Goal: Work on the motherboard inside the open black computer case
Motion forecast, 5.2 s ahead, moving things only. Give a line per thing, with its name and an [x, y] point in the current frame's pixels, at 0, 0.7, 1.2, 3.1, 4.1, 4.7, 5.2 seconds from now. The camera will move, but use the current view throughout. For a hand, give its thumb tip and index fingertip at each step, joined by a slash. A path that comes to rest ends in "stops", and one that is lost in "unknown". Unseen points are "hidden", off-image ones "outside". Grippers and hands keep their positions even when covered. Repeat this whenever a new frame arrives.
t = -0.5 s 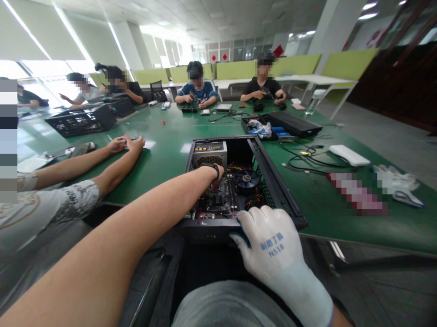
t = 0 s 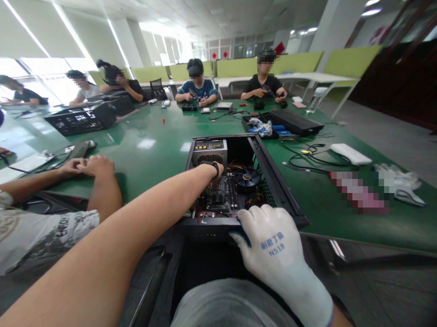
open black computer case: [234, 187] [234, 187] [234, 187] [232, 186] [221, 131] [224, 138] [228, 170]
left hand: [214, 193]/[215, 181] [213, 194]/[215, 181] [217, 193]/[216, 182] [232, 173]/[226, 175] [197, 140]/[196, 148] [197, 132]/[196, 136] [224, 155]/[221, 149]
right hand: [238, 231]/[241, 220] [238, 231]/[241, 220] [238, 231]/[241, 220] [234, 231]/[243, 222] [224, 135]/[228, 129] [221, 148]/[228, 141] [230, 196]/[238, 188]

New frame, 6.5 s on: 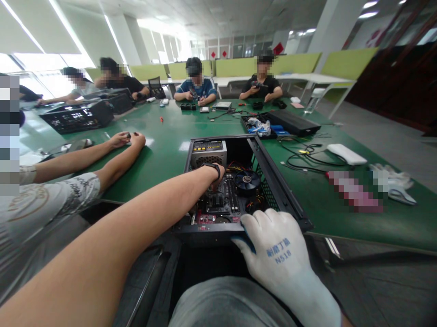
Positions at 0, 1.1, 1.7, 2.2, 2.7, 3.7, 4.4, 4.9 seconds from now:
open black computer case: [234, 189] [234, 189] [234, 189] [233, 188] [233, 187] [230, 176] [227, 169] [229, 167]
left hand: [216, 195]/[217, 184] [212, 195]/[215, 181] [211, 194]/[215, 182] [212, 195]/[216, 183] [210, 193]/[215, 182] [211, 185]/[216, 177] unknown
right hand: [239, 236]/[245, 227] [239, 236]/[245, 227] [240, 237]/[246, 227] [240, 236]/[245, 227] [240, 237]/[246, 227] [237, 216]/[242, 209] [232, 202]/[238, 196] [233, 204]/[237, 195]

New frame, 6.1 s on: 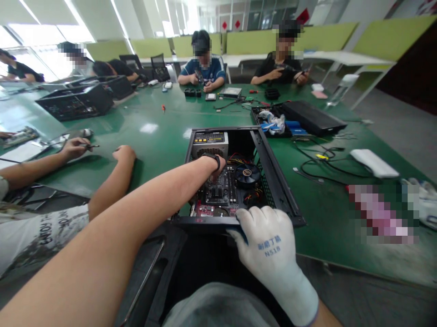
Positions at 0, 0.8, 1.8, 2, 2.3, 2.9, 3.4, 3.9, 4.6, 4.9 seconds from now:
open black computer case: [234, 181] [232, 184] [233, 185] [233, 186] [229, 175] [221, 124] [223, 135] [229, 179] [236, 209] [236, 209]
left hand: [215, 185]/[216, 174] [217, 183]/[219, 173] [221, 183]/[216, 176] [226, 179]/[219, 174] [224, 150]/[220, 149] [205, 144]/[195, 155] [193, 148]/[189, 147] [225, 167]/[225, 157] [220, 199]/[219, 185] [219, 198]/[222, 185]
right hand: [234, 227]/[241, 219] [234, 225]/[241, 215] [234, 226]/[240, 216] [234, 226]/[241, 217] [232, 204]/[242, 197] [224, 132]/[228, 124] [221, 146]/[229, 138] [230, 210]/[240, 200] [237, 261]/[244, 250] [237, 261]/[244, 249]

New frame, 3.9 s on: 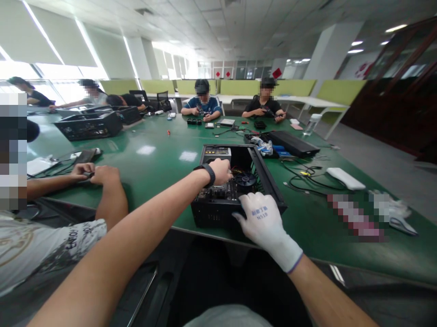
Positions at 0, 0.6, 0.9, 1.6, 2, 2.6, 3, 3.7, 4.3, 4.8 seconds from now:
open black computer case: [234, 186] [242, 208] [242, 208] [242, 208] [242, 208] [242, 208] [242, 208] [242, 208] [242, 206] [231, 174]
left hand: [230, 177]/[229, 170] [224, 207]/[223, 196] [223, 207]/[224, 197] [222, 209]/[221, 199] [220, 207]/[220, 200] [218, 207]/[220, 197] [222, 206]/[221, 197] [225, 210]/[221, 196] [236, 193]/[230, 189] [219, 151]/[219, 154]
right hand: [236, 212]/[244, 204] [246, 252]/[251, 242] [246, 252]/[251, 241] [246, 253]/[252, 243] [246, 253]/[251, 242] [246, 252]/[251, 241] [246, 253]/[251, 242] [246, 253]/[252, 242] [246, 251]/[251, 240] [233, 190]/[239, 181]

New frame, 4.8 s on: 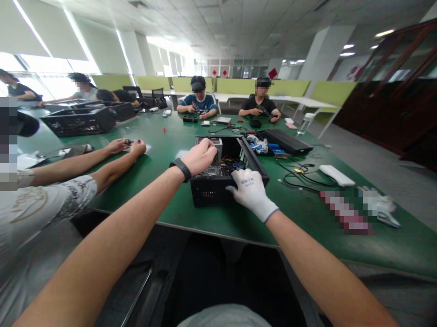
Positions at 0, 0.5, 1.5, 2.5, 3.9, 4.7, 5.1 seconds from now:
open black computer case: [226, 171] [219, 145] [227, 165] [237, 200] stops
left hand: [214, 147]/[214, 151] [198, 159]/[199, 168] [208, 154]/[207, 154] [214, 204]/[217, 194] stops
right hand: [228, 186]/[235, 178] [221, 153]/[224, 147] [225, 179]/[231, 171] [245, 246]/[247, 235] stops

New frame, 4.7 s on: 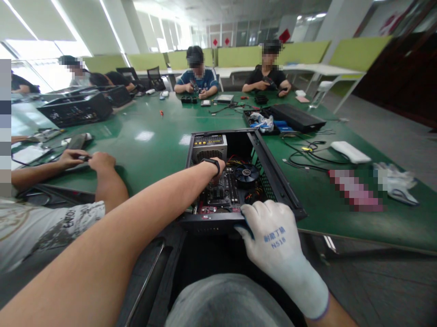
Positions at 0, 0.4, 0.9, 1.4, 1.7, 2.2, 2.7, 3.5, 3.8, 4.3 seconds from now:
open black computer case: [235, 181] [235, 180] [235, 181] [234, 180] [228, 159] [216, 123] [216, 122] [229, 173] [231, 182] [232, 184]
right hand: [242, 225]/[245, 214] [242, 225]/[245, 214] [241, 224]/[245, 214] [237, 220]/[247, 213] [228, 180]/[238, 173] [218, 131]/[222, 124] [217, 129]/[220, 123] [232, 207]/[238, 197] [236, 227]/[240, 216] [236, 229]/[241, 219]

